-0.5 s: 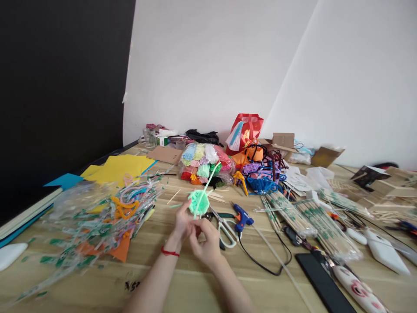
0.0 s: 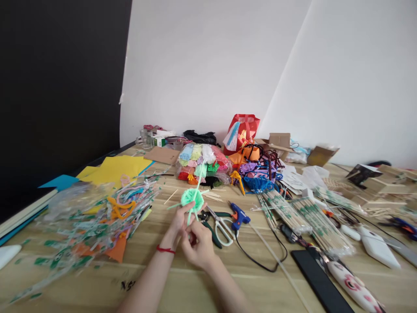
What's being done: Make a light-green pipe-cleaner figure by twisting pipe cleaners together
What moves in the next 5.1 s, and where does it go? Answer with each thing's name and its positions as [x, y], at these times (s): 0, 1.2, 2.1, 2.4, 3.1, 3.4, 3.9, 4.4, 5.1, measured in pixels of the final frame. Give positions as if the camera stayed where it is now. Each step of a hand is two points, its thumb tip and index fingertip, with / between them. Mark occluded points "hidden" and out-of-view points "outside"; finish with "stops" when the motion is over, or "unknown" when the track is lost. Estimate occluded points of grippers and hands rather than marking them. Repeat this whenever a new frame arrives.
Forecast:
light-green woven pipe-cleaner figure: [192, 201] [187, 200] [185, 203] [194, 202] [206, 209] stops
light-green pipe cleaner: [197, 191] [181, 222] [166, 230] [183, 231] hidden hidden hidden hidden hidden
left hand: [196, 202]/[197, 197] [193, 201]/[190, 190] [187, 203]/[187, 190] [200, 203]/[198, 195] [206, 209]/[205, 201] [206, 210]/[206, 209] stops
right hand: [186, 236]/[189, 242] [209, 213]/[199, 215] [219, 206]/[213, 209] [209, 209]/[209, 201] [210, 209]/[208, 207] [210, 209]/[208, 205] [210, 209]/[209, 205] stops

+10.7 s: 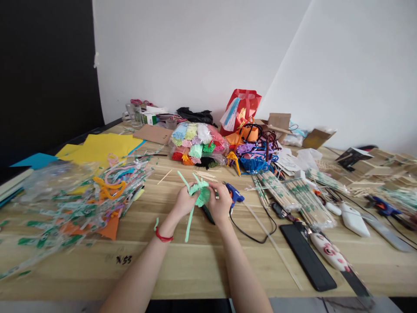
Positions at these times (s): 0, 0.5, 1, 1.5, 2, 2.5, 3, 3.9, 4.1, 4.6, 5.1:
light-green woven pipe-cleaner figure: [201, 193] [201, 192] [191, 185] [193, 184] [191, 184] [188, 181] [195, 180] [189, 183] [187, 183] stops
left hand: [202, 193]/[202, 187] [203, 192]/[202, 187] [197, 185]/[195, 180] [195, 187]/[194, 185] [193, 184]/[191, 181] [191, 182]/[189, 177] [195, 186]/[193, 177] [194, 182]/[187, 172] [190, 181]/[184, 175] [187, 182]/[183, 176] [186, 182]/[182, 177]
right hand: [212, 188]/[207, 186] [212, 188]/[210, 187] [210, 187]/[211, 192] [189, 193]/[189, 203] [188, 197]/[186, 205] [188, 196]/[188, 201] [195, 192]/[194, 201] [201, 191]/[197, 193] [196, 194]/[193, 192] [195, 195]/[191, 189] [193, 194]/[189, 194]

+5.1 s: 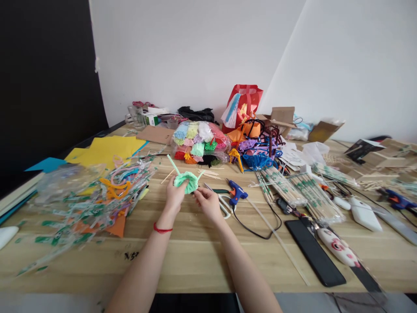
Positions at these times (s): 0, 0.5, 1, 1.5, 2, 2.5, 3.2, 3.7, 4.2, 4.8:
light-green woven pipe-cleaner figure: [187, 182] [187, 182] [187, 181] [190, 180] [196, 183] [201, 186] stops
left hand: [189, 180]/[185, 175] [190, 180]/[185, 175] [193, 179]/[189, 176] [192, 179]/[187, 175] [198, 182]/[194, 176] [202, 184]/[198, 180] [199, 185]/[198, 178] [200, 188]/[200, 190] [197, 187]/[198, 193] [200, 186]/[201, 180]
right hand: [195, 191]/[192, 191] [197, 191]/[192, 190] [198, 189]/[202, 191] [197, 191]/[195, 193] [203, 191]/[203, 196] [205, 188]/[202, 193] [207, 186]/[204, 193] [209, 188]/[205, 187] [209, 190]/[204, 185] [208, 190]/[204, 189]

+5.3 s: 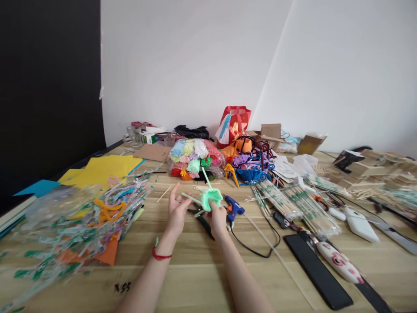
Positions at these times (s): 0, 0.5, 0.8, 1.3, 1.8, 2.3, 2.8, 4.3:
light-green woven pipe-cleaner figure: [210, 200] [211, 199] [207, 200] [206, 198] [203, 201] [190, 190] [184, 187] [186, 188]
left hand: [191, 198]/[180, 183] [188, 199]/[189, 195] [194, 202]/[198, 197] [187, 203]/[188, 195] [195, 203]/[200, 195] [184, 195]/[190, 193] [180, 193]/[182, 190] [182, 194]/[182, 189]
right hand: [210, 200]/[210, 204] [209, 201]/[207, 200] [204, 205]/[203, 206] [208, 200]/[209, 202] [207, 200]/[205, 204] [219, 182]/[211, 188] [204, 169]/[203, 172] [197, 163]/[198, 163]

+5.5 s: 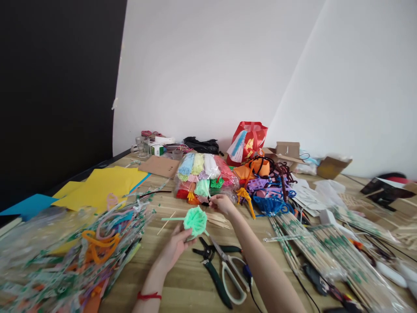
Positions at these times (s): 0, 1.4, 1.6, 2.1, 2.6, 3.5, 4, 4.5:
light-green woven pipe-cleaner figure: [195, 222] [194, 232] [192, 234] [195, 235] [196, 237] [211, 243] [225, 245] [227, 246]
light-green pipe cleaner: hidden [204, 220] [198, 216] [182, 213] [177, 222] [195, 237] [205, 239] [207, 240]
left hand: [192, 230]/[191, 223] [187, 228]/[192, 215] [185, 228]/[190, 214] [194, 235]/[191, 217] [192, 232]/[194, 223] [208, 241]/[207, 226] [224, 261]/[217, 231] [204, 249]/[199, 227]
right hand: [210, 199]/[211, 202] [207, 263]/[202, 258] [212, 260]/[208, 252] [208, 266]/[203, 264] [215, 264]/[210, 266] [224, 250]/[218, 242] [232, 245]/[224, 239] [232, 246]/[227, 252]

